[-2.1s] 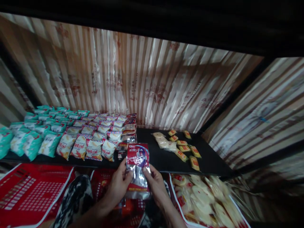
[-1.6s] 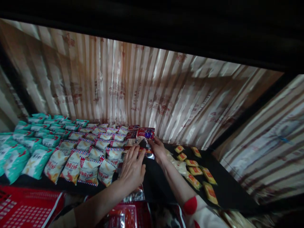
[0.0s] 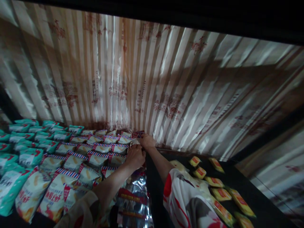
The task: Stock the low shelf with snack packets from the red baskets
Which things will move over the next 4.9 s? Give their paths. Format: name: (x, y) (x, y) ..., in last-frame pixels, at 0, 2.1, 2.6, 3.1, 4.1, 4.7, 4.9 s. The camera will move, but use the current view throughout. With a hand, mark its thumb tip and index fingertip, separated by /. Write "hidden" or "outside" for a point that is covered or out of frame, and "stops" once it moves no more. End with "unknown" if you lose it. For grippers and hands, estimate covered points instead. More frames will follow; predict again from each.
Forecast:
red and silver snack packet: hidden outside outside outside outside (163, 209) (154, 163)
right hand: (141, 139)/(140, 138) outside outside outside outside (166, 221)/(163, 190) (155, 166)/(155, 153)

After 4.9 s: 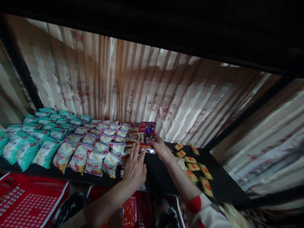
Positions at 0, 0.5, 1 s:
red and silver snack packet: (147, 136) (138, 127) hidden
left hand: (143, 165)/(145, 149) (142, 147)/(142, 137) (141, 144)/(140, 136)
right hand: (147, 138)/(148, 132) (139, 128)/(141, 124) unknown

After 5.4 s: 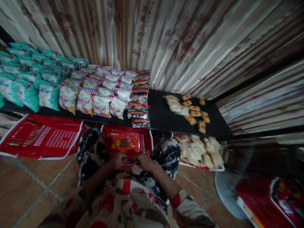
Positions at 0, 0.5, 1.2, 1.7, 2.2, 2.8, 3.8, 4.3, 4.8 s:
red and silver snack packet: (129, 162) (137, 144) (149, 126) (150, 87) (143, 78) (143, 76) (143, 73) (145, 73) (146, 74)
left hand: (126, 160)/(128, 161) (127, 138)/(125, 130) (145, 131)/(145, 130) (146, 112)/(149, 100) (144, 104)/(144, 92) (144, 100)/(144, 88) (143, 99)/(143, 90) (143, 96)/(144, 87) (144, 95)/(147, 89)
right hand: (137, 163)/(134, 163) (144, 142)/(145, 143) (158, 123)/(155, 123) (155, 82)/(155, 80) (146, 78)/(151, 69) (145, 77)/(146, 77) (140, 75)/(140, 75) (139, 77)/(140, 75) (140, 78)/(140, 78)

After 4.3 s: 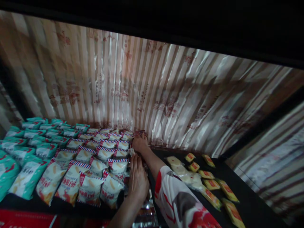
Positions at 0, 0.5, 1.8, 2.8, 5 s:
right hand: (133, 143)/(135, 139) (135, 143)/(135, 141) (134, 144)/(133, 142) (141, 137)/(138, 137) outside

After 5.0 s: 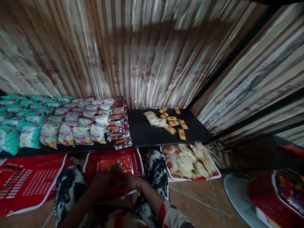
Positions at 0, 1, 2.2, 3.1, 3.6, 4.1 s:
orange snack stick packet: (115, 166) (140, 156) (142, 114) (134, 114) stops
right hand: (117, 185)/(115, 181) (149, 158)/(144, 159) (148, 114)/(146, 114) (141, 115)/(141, 112) (143, 115)/(142, 113) (144, 116)/(144, 114)

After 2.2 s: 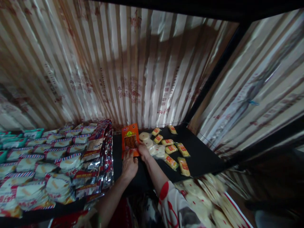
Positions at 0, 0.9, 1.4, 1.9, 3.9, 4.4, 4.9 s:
orange snack stick packet: (130, 141) (122, 141) (123, 141) (122, 140) (121, 135) stops
orange snack stick packet: hidden hidden hidden hidden (98, 223) outside outside
left hand: (135, 158)/(133, 150) (127, 156)/(126, 150) (127, 158)/(127, 149) (128, 169)/(129, 159) unknown
right hand: (136, 141)/(134, 141) (129, 142)/(129, 138) (131, 142)/(131, 139) (130, 147)/(131, 143) outside outside outside

